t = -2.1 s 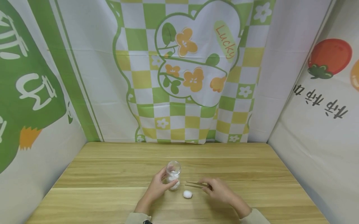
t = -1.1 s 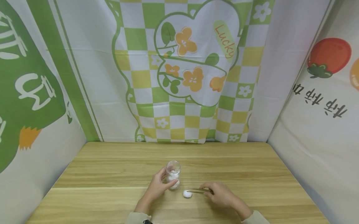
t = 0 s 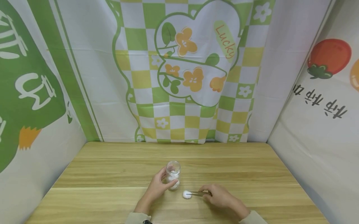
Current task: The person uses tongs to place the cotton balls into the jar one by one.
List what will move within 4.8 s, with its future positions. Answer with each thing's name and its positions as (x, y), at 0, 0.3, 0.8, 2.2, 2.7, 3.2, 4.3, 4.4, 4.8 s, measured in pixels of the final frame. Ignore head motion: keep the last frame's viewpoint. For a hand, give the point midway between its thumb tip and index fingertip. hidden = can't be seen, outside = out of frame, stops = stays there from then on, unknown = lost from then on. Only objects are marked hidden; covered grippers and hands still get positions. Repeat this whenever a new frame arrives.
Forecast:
metal tweezers: (201, 194) (201, 194) (201, 192) (202, 182) (202, 178) (200, 171) (194, 165) (193, 164) (190, 165)
white cotton ball: (187, 194) (187, 195) (187, 194) (188, 181) (187, 176) (186, 169) (179, 162) (178, 162) (175, 163)
right hand: (195, 192) (196, 193) (196, 191) (198, 180) (197, 176) (196, 170) (190, 165) (189, 164) (186, 165)

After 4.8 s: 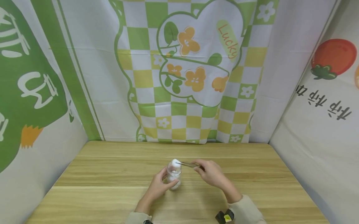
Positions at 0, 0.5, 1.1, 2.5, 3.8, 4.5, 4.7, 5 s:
metal tweezers: (191, 165) (190, 168) (190, 167) (200, 168) (201, 174) (202, 181) (201, 185) (201, 188)
white cotton ball: (176, 163) (175, 167) (175, 176) hidden hidden hidden hidden hidden
right hand: (187, 165) (186, 167) (186, 167) (195, 168) (194, 173) (195, 176) (194, 178) (194, 180)

